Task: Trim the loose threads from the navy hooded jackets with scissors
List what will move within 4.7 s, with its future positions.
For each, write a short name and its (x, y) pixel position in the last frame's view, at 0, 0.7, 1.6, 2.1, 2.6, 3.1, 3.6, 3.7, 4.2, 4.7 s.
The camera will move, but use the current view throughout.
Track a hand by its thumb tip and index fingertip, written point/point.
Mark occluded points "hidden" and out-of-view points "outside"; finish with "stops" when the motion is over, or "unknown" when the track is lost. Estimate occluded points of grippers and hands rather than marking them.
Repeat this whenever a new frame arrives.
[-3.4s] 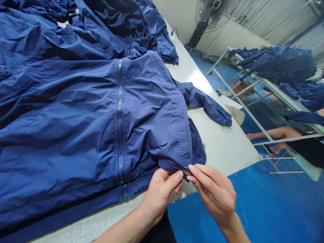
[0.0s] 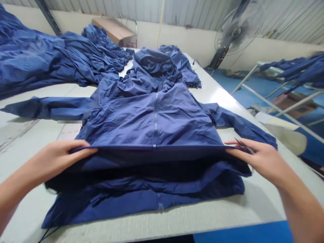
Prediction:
small black thread snips: hidden (215, 137) (209, 138) (200, 169) (180, 181) (190, 193) (226, 208) (227, 210) (196, 187) (192, 202)
left hand: (97, 153)/(93, 157) (112, 153)/(120, 143) (125, 155)/(135, 148) (114, 199)/(127, 194) (67, 190)/(80, 183) (62, 202)/(76, 196) (111, 179)/(127, 169) (128, 173)/(143, 161) (148, 158)/(153, 141) (149, 163)/(152, 140)

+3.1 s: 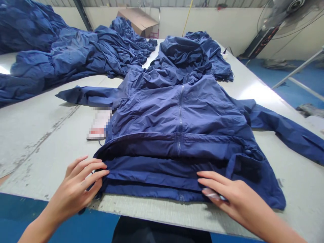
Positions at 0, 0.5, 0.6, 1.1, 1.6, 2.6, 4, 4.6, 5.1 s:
small black thread snips: (217, 196) (262, 224) (264, 227) (227, 192) (221, 206) (203, 137) (203, 153) (191, 154) (194, 153)
left hand: (99, 175)/(109, 173) (139, 165)/(154, 159) (154, 163)/(168, 154) (171, 152)/(177, 136) (172, 157)/(176, 135) (178, 142)/(175, 141) (181, 152)/(181, 153) (180, 152)/(181, 155) (180, 152)/(179, 155)
right hand: (211, 190)/(198, 184) (257, 217)/(231, 198) (259, 219)/(231, 199) (214, 184)/(208, 175) (204, 203)/(205, 212) (188, 140)/(186, 138) (192, 151)/(189, 141) (185, 153)/(181, 145) (187, 151)/(186, 143)

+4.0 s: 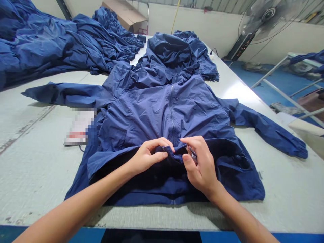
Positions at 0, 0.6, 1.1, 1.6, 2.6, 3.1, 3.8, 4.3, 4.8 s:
small black thread snips: (192, 154) (181, 155) (184, 153) (181, 154) stops
left hand: (170, 154)/(171, 154) (169, 154)/(171, 157) (169, 154)/(168, 157) (167, 153)/(165, 158) stops
right hand: (181, 152)/(179, 141) (175, 155)/(171, 146) (177, 152)/(175, 144) (176, 154)/(174, 146) (175, 155)/(172, 147) stops

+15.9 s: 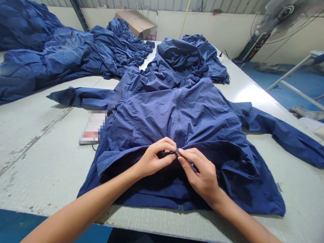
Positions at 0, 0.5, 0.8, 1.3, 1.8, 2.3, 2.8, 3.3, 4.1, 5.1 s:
left hand: (177, 156)/(178, 156) (177, 157)/(179, 156) (177, 158)/(180, 157) (177, 159)/(180, 159) (178, 159)/(179, 159) (178, 159)/(179, 159) (177, 158)/(178, 159) (177, 159)/(179, 159) (172, 159)/(171, 159) (177, 159)/(171, 159)
right hand: (181, 160)/(175, 154) (183, 158)/(181, 150) (181, 159)/(178, 152) (181, 160)/(177, 154) (181, 160)/(176, 154) (182, 157)/(178, 153) (181, 160)/(178, 154) (181, 160)/(176, 156) (181, 155)/(182, 148) (185, 161)/(178, 154)

